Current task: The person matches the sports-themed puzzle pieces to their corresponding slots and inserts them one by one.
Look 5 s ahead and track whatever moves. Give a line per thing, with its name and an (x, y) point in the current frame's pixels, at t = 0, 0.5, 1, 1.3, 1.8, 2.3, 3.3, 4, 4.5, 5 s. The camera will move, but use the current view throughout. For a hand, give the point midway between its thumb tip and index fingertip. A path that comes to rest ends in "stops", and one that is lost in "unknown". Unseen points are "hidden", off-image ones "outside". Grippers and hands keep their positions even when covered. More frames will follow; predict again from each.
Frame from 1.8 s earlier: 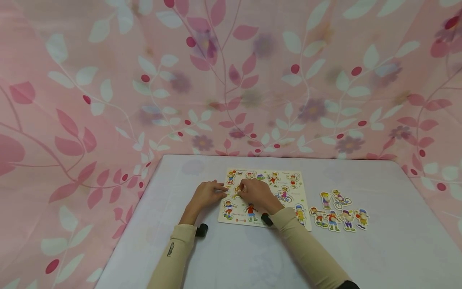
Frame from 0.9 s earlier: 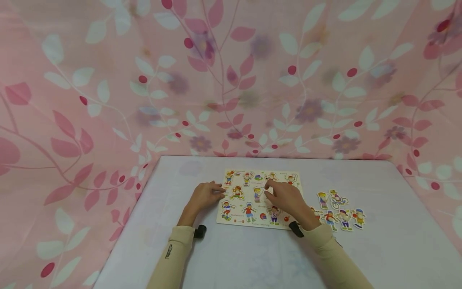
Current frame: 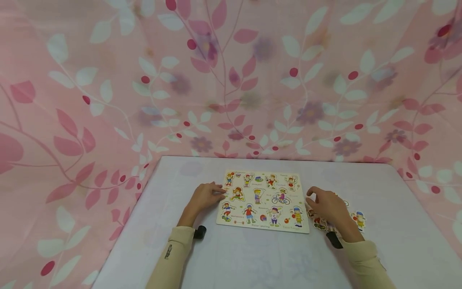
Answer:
blond child with bat puzzle piece: (323, 202) (323, 202) (323, 202) (323, 202) (323, 202) (320, 198) (277, 193) (258, 194) stops
right hand: (306, 200) (325, 205) (326, 207) (325, 207) (325, 206) (321, 203) (278, 196) (258, 196) (258, 197) (265, 192)

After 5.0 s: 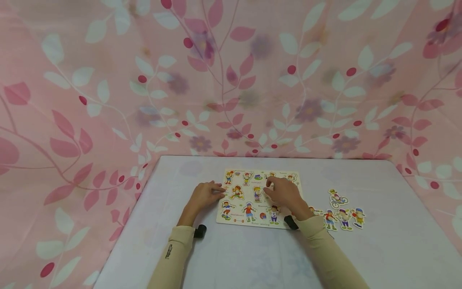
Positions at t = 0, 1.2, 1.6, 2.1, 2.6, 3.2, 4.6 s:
cyclist puzzle piece: (337, 199) (337, 199) (337, 199) (337, 199) (338, 198) (324, 196) (281, 195)
right hand: (264, 191) (317, 197) (334, 200) (337, 202) (338, 203) (322, 199) (281, 197)

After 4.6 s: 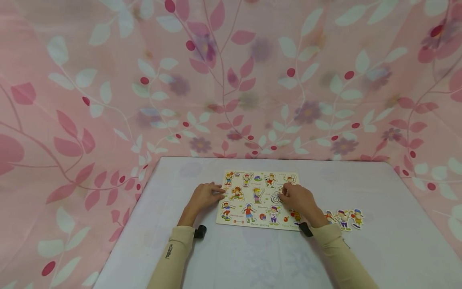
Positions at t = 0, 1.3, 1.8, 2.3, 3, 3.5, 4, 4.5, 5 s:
skateboarder puzzle piece: (315, 218) (315, 218) (315, 218) (315, 218) (315, 217) (309, 209) (286, 207) (263, 208) (242, 210)
right hand: (281, 198) (285, 195) (302, 202) (310, 215) (314, 216) (306, 208) (283, 206) (260, 205) (239, 208)

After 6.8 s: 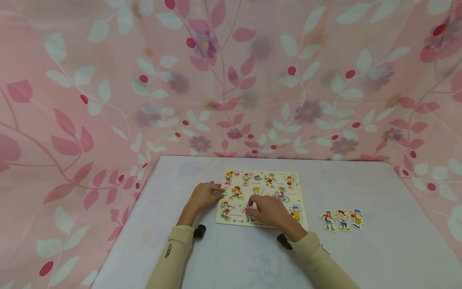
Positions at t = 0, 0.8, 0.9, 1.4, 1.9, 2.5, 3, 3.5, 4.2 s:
red-shirted roller skater puzzle piece: (328, 220) (328, 220) (328, 220) (328, 220) (328, 219) (322, 217) (293, 214) (271, 211) (250, 212)
right hand: (247, 210) (293, 214) (298, 215) (320, 217) (329, 223) (323, 220) (293, 216) (269, 212) (249, 212)

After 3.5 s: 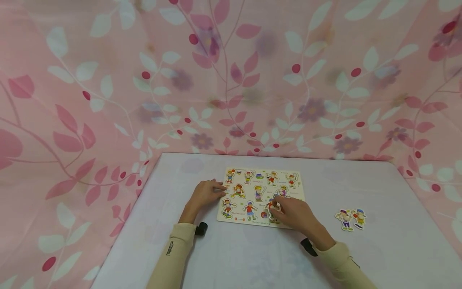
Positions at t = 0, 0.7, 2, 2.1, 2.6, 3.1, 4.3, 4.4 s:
red-shirted roller skater puzzle piece: (272, 210) (251, 210) stops
child in purple cap and trousers puzzle piece: (345, 219) (345, 219) (345, 219) (345, 219) (345, 219) (345, 220) (322, 213) (316, 213)
right hand: (270, 211) (250, 210) (280, 206) (287, 207) (320, 210) (340, 218) (324, 216) (318, 215)

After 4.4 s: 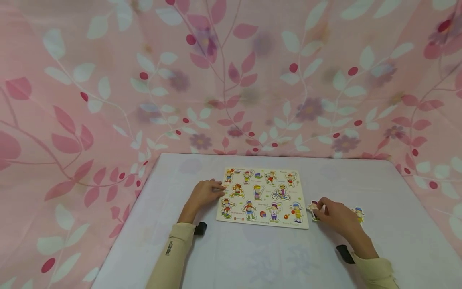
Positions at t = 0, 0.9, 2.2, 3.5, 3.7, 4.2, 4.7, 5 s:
child in purple cap and trousers puzzle piece: (315, 211) (276, 211) stops
yellow-shirted ball player puzzle piece: (358, 215) (358, 215) (358, 215) (358, 215) (357, 216) (354, 212) (345, 205) (330, 203)
right hand: (317, 213) (279, 212) (301, 213) (358, 216) (359, 217) (357, 215) (347, 210) (332, 207)

